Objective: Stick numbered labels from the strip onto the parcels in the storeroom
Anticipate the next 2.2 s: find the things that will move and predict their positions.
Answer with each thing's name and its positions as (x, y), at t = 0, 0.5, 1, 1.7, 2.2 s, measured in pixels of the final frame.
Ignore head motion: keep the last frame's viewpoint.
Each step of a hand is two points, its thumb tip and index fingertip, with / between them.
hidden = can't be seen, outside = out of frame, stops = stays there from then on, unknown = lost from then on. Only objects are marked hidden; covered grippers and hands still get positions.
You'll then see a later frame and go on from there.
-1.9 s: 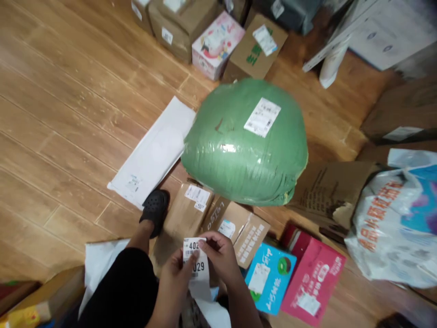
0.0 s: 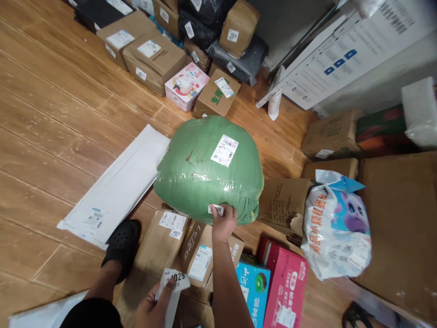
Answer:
white label backing strip: (171, 297) (155, 307) (153, 300) (175, 297) hidden
number label 4029: (176, 278) (162, 280) (153, 272) (136, 212) (126, 200)
left hand: (174, 275)/(177, 282) (156, 274)/(162, 300) (144, 267)/(150, 285) (127, 224)/(128, 224) (132, 225)/(133, 223)
right hand: (212, 203)/(221, 206) (224, 213)/(220, 214) (152, 266)/(158, 264) (144, 200)/(143, 209) (136, 189)/(131, 198)

